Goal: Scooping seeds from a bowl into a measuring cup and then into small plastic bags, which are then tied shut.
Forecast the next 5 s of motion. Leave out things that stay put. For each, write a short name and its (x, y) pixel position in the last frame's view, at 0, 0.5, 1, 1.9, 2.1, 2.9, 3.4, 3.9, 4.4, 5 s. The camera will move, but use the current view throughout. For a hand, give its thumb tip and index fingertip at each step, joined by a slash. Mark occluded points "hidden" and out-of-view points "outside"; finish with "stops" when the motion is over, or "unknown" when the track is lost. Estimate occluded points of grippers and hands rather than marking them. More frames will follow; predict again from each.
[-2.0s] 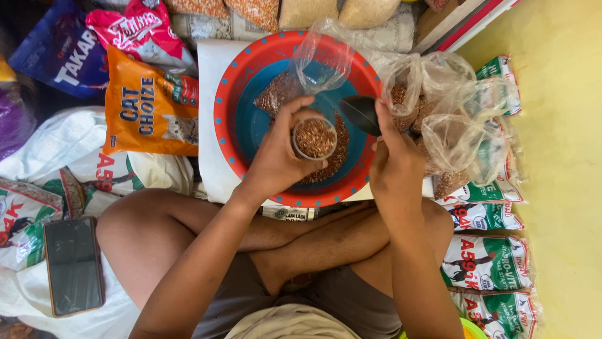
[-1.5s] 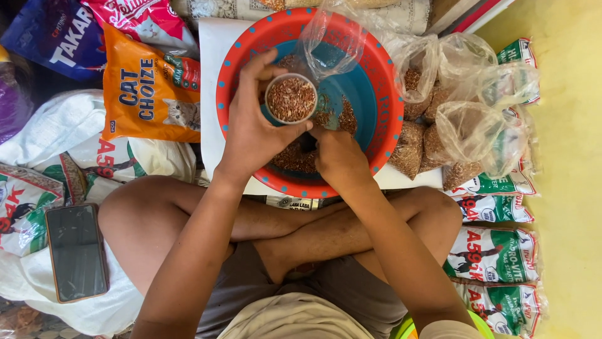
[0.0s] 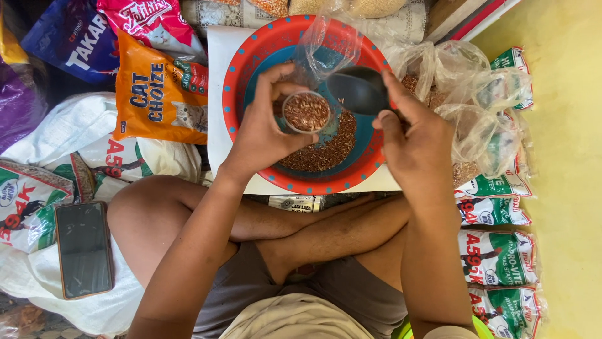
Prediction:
clear plastic measuring cup: (306, 113) (294, 56) (354, 111) (344, 34) (342, 23) (319, 18) (306, 93) (323, 90) hidden hidden
black plastic ladle: (360, 91) (313, 154) (314, 151) (317, 145) (317, 145) (317, 145) (317, 145) (318, 145) (316, 151) (322, 157)
small clear plastic bag of seeds: (318, 57) (318, 57) (318, 57) (301, 79) (298, 77) (293, 68) (311, 37) (318, 39) (308, 58) (231, 19)
left hand: (314, 141)/(290, 68) (312, 92)/outside (356, 150)/(349, 93) (313, 42)/(330, 13) (323, 30)/(327, 26) (297, 37)/outside (322, 134)/(320, 71) (332, 118)/(323, 71) (288, 8)/outside outside
right hand: (388, 119)/(387, 75) (340, 155)/(339, 151) (376, 116)/(353, 108) (359, 17)/(366, 32) (338, 17)/outside (328, 44)/(326, 2) (331, 106)/(334, 90) (333, 134)/(334, 106) (328, 144)/(320, 131) (332, 153)/(335, 136)

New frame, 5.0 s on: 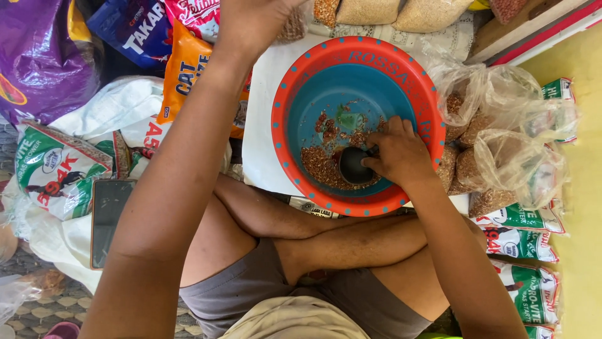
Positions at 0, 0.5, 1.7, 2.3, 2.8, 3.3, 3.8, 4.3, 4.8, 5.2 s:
clear plastic measuring cup: hidden (300, 29) (308, 125) (331, 113) (336, 115) (337, 114) (350, 118) (348, 124) (373, 123) (382, 109)
black plastic ladle: (357, 165) (362, 125) (364, 119) (366, 112) (368, 107) (411, 111) (383, 157) (381, 161) (378, 153) (374, 146)
red and blue plastic basin: (358, 126) (358, 126) (372, 127) (384, 123) (390, 124) (394, 121) (406, 122) (403, 123) (397, 124) (398, 126)
small clear plastic bag of seeds: (293, 21) (311, 53) stops
left hand: outside (316, 53)/(305, 19) (343, 132)/(288, 101) (363, 132)/(313, 91) (367, 132)/(318, 89) (367, 136)/(319, 88) (386, 139)/(336, 95) (380, 144)/(335, 100) (398, 145)/(356, 97) (410, 131)/(361, 93)
right hand: (366, 162)/(372, 146) (385, 132)/(392, 122) (373, 145)/(376, 114) (337, 166)/(337, 148) (366, 139)/(376, 109) (412, 142)/(430, 114) (386, 186)/(401, 153) (385, 200)/(401, 162) (383, 193)/(394, 167) (357, 192)/(353, 197)

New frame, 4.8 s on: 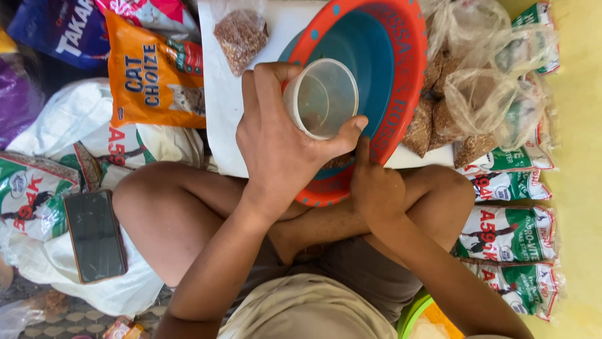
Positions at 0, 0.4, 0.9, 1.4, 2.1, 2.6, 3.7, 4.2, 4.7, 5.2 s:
clear plastic measuring cup: (322, 99) (327, 82) (257, 140) (284, 133) (333, 112) (331, 102) (334, 104) (299, 93) (278, 79) (286, 82)
black plastic ladle: (347, 126) (341, 120) (333, 111) (349, 85) (351, 74) (349, 76) (354, 77) (353, 96) (325, 67) (329, 73)
red and blue plastic basin: (348, 96) (347, 99) (318, 116) (326, 114) (326, 114) (326, 114) (326, 114) (328, 115) (330, 117) (338, 117)
left hand: (356, 118)/(294, 72) (364, 101)/(297, 67) (289, 147)/(248, 132) (316, 144)/(268, 123) (356, 136)/(340, 92) (351, 128)/(330, 81) (346, 127)/(324, 75) (315, 123)/(295, 69) (299, 105)/(270, 59) (306, 109)/(275, 59)
right hand: (363, 166)/(370, 137) (334, 170)/(331, 176) (356, 132)/(363, 144) (373, 119)/(367, 112) (377, 116)/(360, 124) (382, 116)/(361, 100) (386, 114)/(380, 75) (380, 122)/(380, 95) (345, 103)/(347, 65) (347, 107)/(347, 77)

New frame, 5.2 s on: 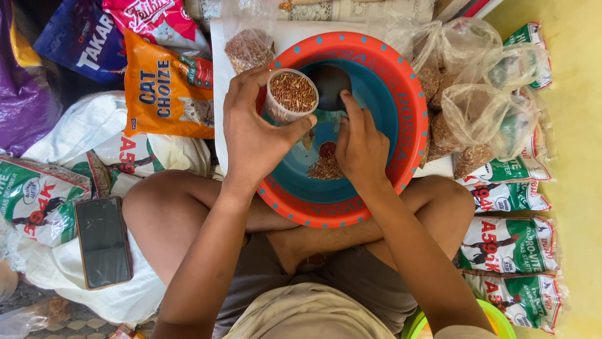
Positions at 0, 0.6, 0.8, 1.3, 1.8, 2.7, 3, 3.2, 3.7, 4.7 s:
clear plastic measuring cup: (290, 96) (295, 95) (288, 92) (293, 85) (298, 86) (321, 98) (323, 100) (332, 104) (339, 105) (328, 95)
black plastic ladle: (330, 88) (327, 101) (321, 116) (326, 110) (339, 144) (324, 162) (342, 152) (375, 110) (379, 105) (352, 145)
red and blue plastic basin: (339, 129) (339, 128) (338, 129) (337, 117) (336, 114) (344, 117) (348, 119) (354, 120) (361, 119) (345, 116)
left hand: (308, 121)/(279, 76) (313, 120)/(284, 76) (306, 116)/(279, 73) (317, 114)/(286, 59) (321, 117)/(289, 62) (339, 128)/(310, 69) (341, 133)/(315, 71) (350, 136)/(322, 73) (354, 135)/(330, 72) (343, 121)/(314, 69)
right hand: (347, 119)/(347, 92) (339, 133)/(334, 103) (347, 141)/(335, 114) (342, 143)/(332, 117) (368, 162)/(346, 143) (341, 180)/(323, 155) (372, 169)/(357, 145) (386, 149)/(390, 109) (390, 145)/(376, 111) (373, 178)/(376, 142)

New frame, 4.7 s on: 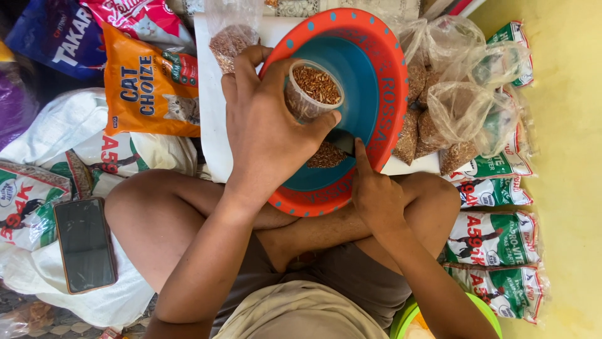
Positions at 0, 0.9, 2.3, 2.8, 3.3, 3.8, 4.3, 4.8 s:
clear plastic measuring cup: (313, 90) (268, 98) (294, 115) (277, 102) (289, 119) (325, 127) (358, 115) (392, 125)
black plastic ladle: (340, 142) (316, 136) (302, 92) (365, 97) (306, 167) (316, 164) stops
red and blue plastic basin: (329, 111) (319, 118) (308, 127) stops
small clear plastic bag of seeds: (233, 38) (233, 38) (233, 38) (233, 38) (233, 38) (233, 38) (241, 19) hidden
left hand: (328, 117)/(298, 63) (291, 120)/(258, 78) (312, 137)/(279, 89) (303, 131)/(266, 72) (311, 147)/(280, 90) (299, 128)/(295, 82) outside unknown
right hand: (362, 174)/(364, 139) (349, 148)/(335, 145) (341, 134)/(338, 94) (382, 125)/(376, 125) (333, 153)/(335, 153) (309, 159)/(328, 99) (339, 147)/(363, 95) (371, 154)/(399, 109)

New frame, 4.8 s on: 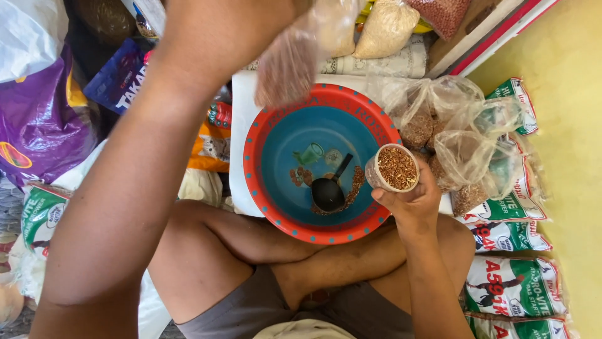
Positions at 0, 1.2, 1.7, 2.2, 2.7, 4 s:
clear plastic measuring cup: (393, 169) (358, 178) (365, 163) (361, 161) (350, 130) (375, 98)
small clear plastic bag of seeds: hidden (341, 145) (348, 139) (351, 142) (318, 165) (229, 62)
right hand: (375, 194)/(399, 157) (348, 209)/(369, 158) (350, 190)/(370, 147) (355, 182)/(373, 155) (346, 145)/(374, 144) (361, 126)/(381, 75)

